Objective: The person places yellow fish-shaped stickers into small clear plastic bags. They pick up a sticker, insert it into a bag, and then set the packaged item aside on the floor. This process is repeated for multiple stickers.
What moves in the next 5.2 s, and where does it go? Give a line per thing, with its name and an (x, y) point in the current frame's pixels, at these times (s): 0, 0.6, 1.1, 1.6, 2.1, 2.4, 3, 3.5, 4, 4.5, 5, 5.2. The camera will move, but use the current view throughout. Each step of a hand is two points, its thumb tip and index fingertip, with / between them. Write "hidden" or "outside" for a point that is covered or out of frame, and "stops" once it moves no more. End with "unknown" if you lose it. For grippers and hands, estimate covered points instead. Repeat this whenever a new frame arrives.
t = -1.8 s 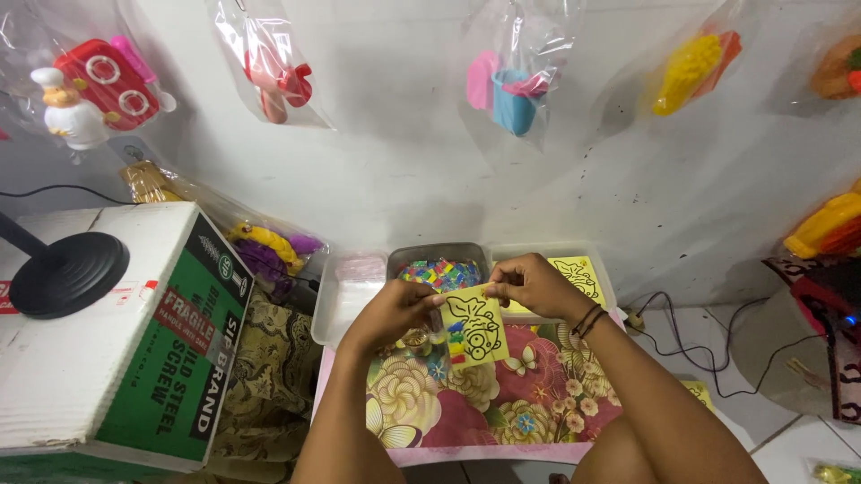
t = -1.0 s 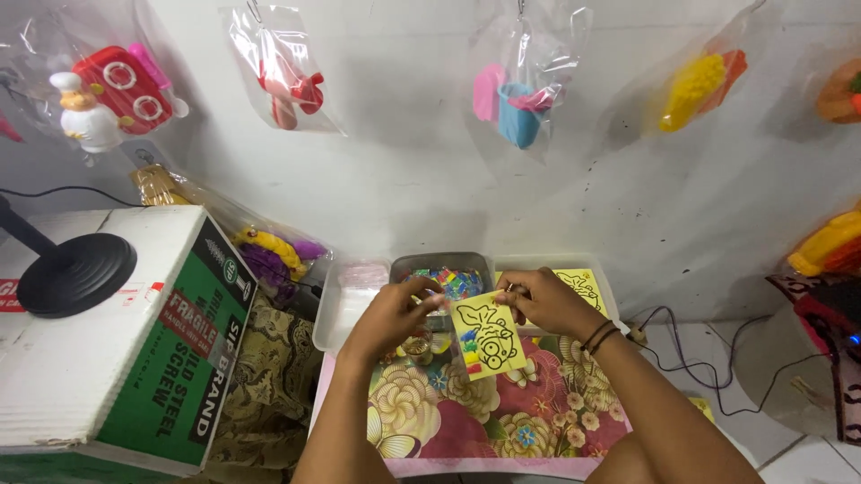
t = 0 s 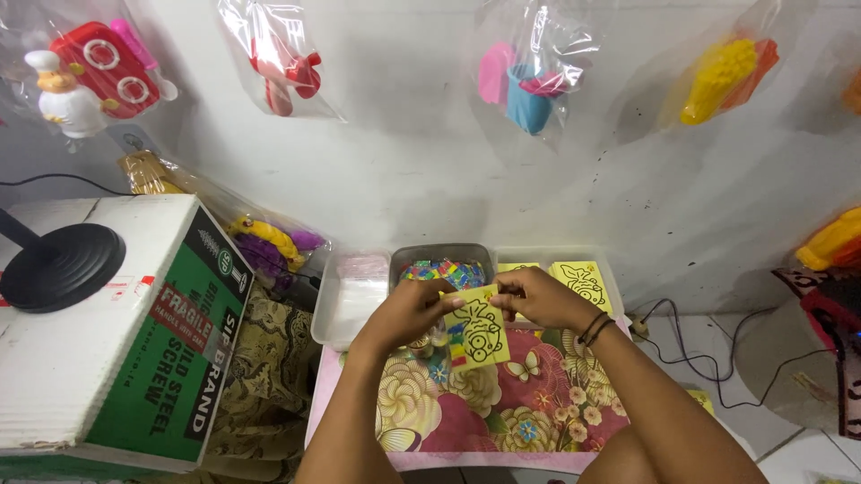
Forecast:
bagged yellow fish sticker with colorful packets: (474, 328) (482, 290) (483, 285) (487, 280) (486, 281) (485, 278) (481, 305) (478, 310) (505, 306) (577, 299) (638, 294) (679, 290)
left hand: (457, 303)/(457, 299) (444, 306)/(455, 298) (448, 304)/(453, 298) (456, 313)/(453, 309) (456, 306)/(453, 309) (458, 310)/(454, 308) (446, 284)/(447, 283) (445, 285)/(445, 286) (466, 298)/(466, 299) (476, 304)/(472, 310) stops
right hand: (492, 301)/(503, 313) (511, 265)/(519, 281) (514, 261)/(518, 276) (518, 255)/(523, 265) (517, 255)/(522, 269) (517, 253)/(524, 269) (502, 272)/(513, 288) (495, 287)/(494, 246) (525, 281)/(527, 235) (596, 275)/(600, 235) (663, 268)/(669, 237) (708, 260)/(718, 236)

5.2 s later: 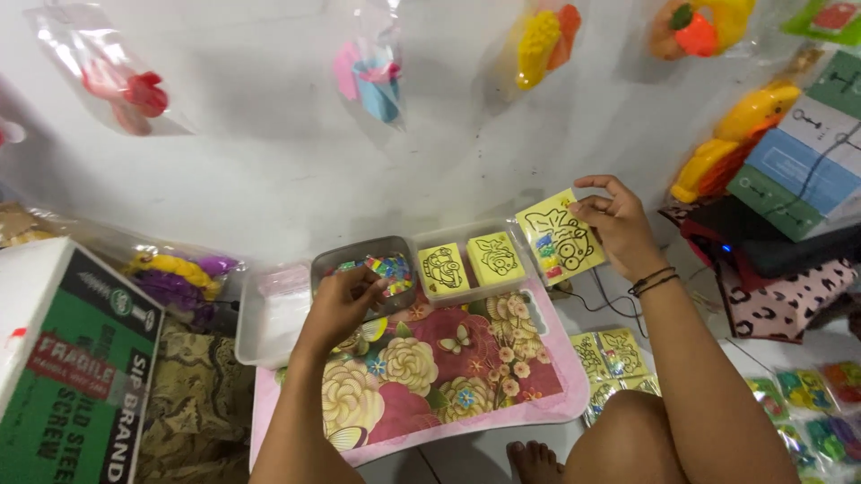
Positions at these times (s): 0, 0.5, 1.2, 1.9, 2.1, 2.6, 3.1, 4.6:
bagged yellow fish sticker with colorful packets: (558, 238) (622, 248) (622, 286) (610, 321) (605, 324) (608, 324) (608, 328) (558, 382)
left hand: (382, 285)/(381, 294) (383, 281)/(382, 285) (376, 282)/(370, 287) (365, 298)/(361, 298) (358, 299)/(356, 299) (361, 299)/(360, 300) (367, 297)/(365, 298) (343, 286)/(344, 282)
right hand: (573, 207)/(578, 185) (625, 224)/(628, 216) (635, 289)/(626, 269) (624, 329)/(614, 313) (620, 333)/(611, 316) (612, 333)/(615, 319) (613, 338)/(619, 321) (421, 363)/(437, 356)

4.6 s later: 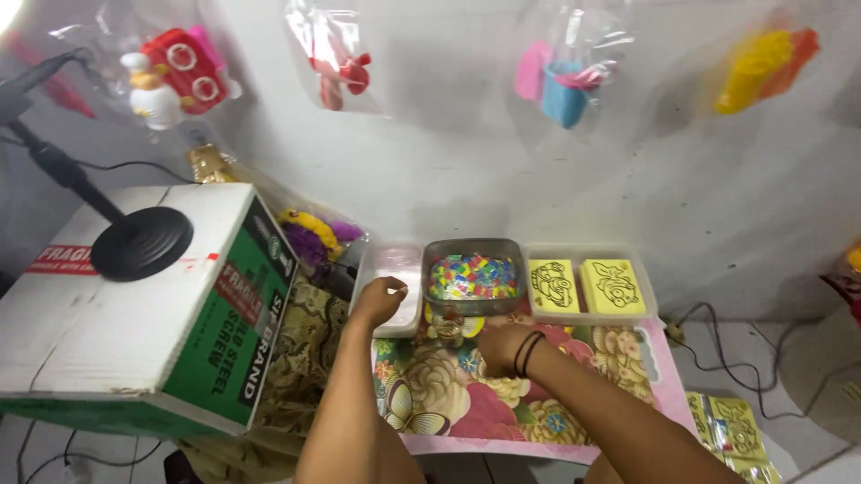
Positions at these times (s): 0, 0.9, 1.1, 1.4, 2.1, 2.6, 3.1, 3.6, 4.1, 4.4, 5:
small clear plastic bag: hidden (367, 296) (362, 295) (352, 291) (428, 287) (433, 300) (448, 312) (440, 287) stops
left hand: (404, 292)/(403, 288) (379, 323)/(371, 316) (375, 323)/(369, 319) (368, 305)/(369, 304) (428, 337)/(437, 326) (427, 316)/(403, 280) (423, 312)/(426, 303) (429, 305)/(427, 298) (426, 307)/(424, 298) (423, 299)/(419, 297) (425, 290)/(427, 292)
right hand: (488, 372)/(503, 365) (472, 381)/(502, 383) (468, 381)/(501, 381) (471, 368)/(503, 369) (434, 289)/(434, 289) (458, 286)/(449, 280) (455, 282)/(446, 274) (454, 272)/(448, 267) (457, 270)/(452, 266) stops

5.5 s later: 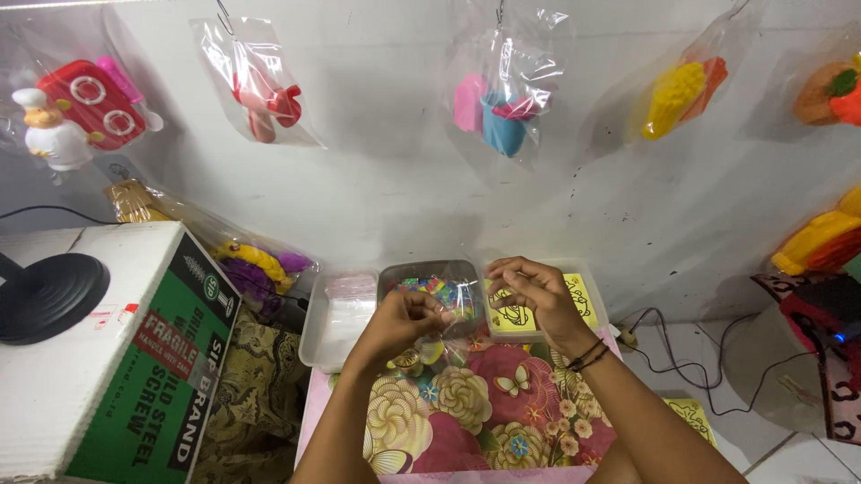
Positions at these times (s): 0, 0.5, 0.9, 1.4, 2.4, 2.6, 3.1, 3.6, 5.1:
small clear plastic bag: (464, 304) (462, 308) (467, 312) (463, 333) (464, 332) (463, 334) (465, 337) (461, 353) (463, 341)
left hand: (446, 321)/(443, 319) (449, 330)/(448, 327) (449, 334)/(447, 337) (459, 339)/(457, 350) (459, 350)/(461, 350) (457, 349)/(459, 349) (461, 347)/(463, 351) (448, 342)/(455, 345) (444, 353)/(448, 335)
right hand: (507, 269)/(493, 279) (490, 288)/(486, 302) (498, 290)/(485, 320) (482, 349)/(465, 347) (486, 353)/(467, 359) (491, 350)/(475, 350) (483, 356)/(457, 340) (485, 351)/(483, 371) (535, 259)/(506, 281)

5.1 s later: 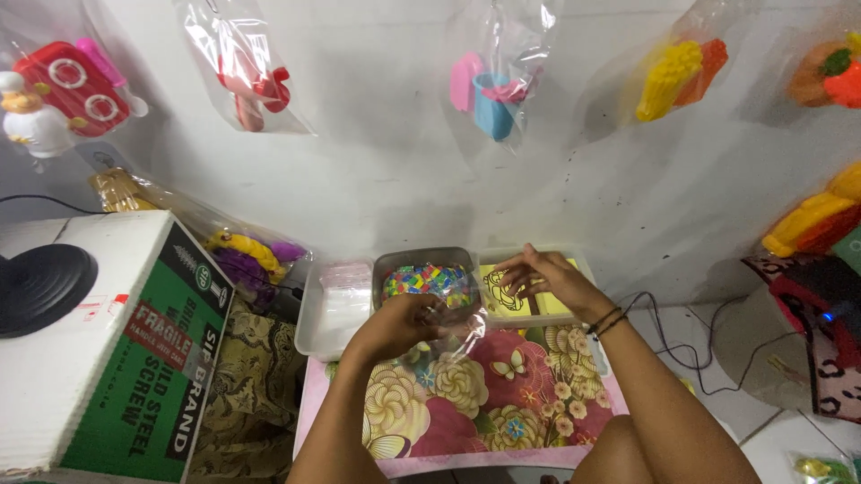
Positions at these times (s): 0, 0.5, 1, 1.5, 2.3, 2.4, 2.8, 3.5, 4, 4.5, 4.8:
small clear plastic bag: (457, 327) (452, 311) (451, 307) (452, 308) (451, 311) (451, 311) (461, 315) (455, 308) (450, 316) (446, 318) (445, 323)
yellow fish sticker: (558, 289) (558, 289) (558, 289) (561, 276) (566, 275) (565, 276) (578, 282) (520, 268) (516, 281) (514, 283) (509, 295)
left hand: (439, 338)/(442, 321) (431, 322)/(444, 310) (435, 316)/(443, 302) (435, 315)/(441, 303) (437, 317)/(442, 305) (436, 316)/(442, 306) (433, 323)/(441, 304) (424, 325)/(432, 303) (428, 326)/(437, 308) stops
right hand: (529, 243)/(500, 265) (551, 291)/(553, 275) (544, 299)/(552, 277) (544, 295)/(547, 274) (549, 289)/(545, 275) (552, 290)/(546, 273) (562, 261)/(545, 250) (544, 271)/(525, 233) (536, 278)/(510, 236) (531, 278)/(505, 236) (518, 287)/(492, 247)

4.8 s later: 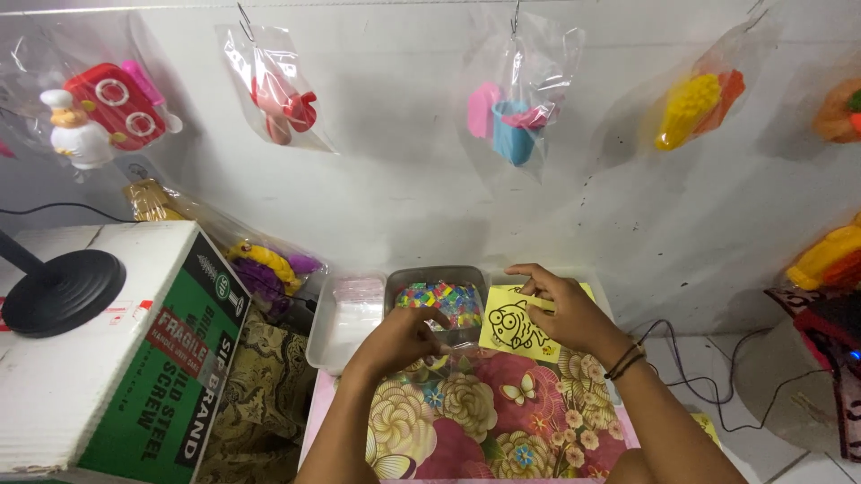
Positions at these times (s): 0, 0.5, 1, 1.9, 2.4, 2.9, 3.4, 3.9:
yellow fish sticker: (521, 323) (519, 323) (515, 332) (510, 341) (510, 343) (502, 351) (498, 354) (494, 346)
left hand: (442, 350)/(449, 330) (443, 351)/(449, 336) (450, 338)/(449, 338) (447, 338)/(448, 334) (449, 346)/(451, 340) (451, 345)/(459, 347) (444, 344)/(457, 344) (448, 343)/(461, 340)
right hand: (529, 312)/(505, 270) (527, 309)/(505, 268) (523, 316)/(498, 277) (515, 325)/(486, 288) (516, 328)/(486, 291) (506, 336)/(476, 302) (502, 340)/(474, 306) (493, 318)/(479, 287)

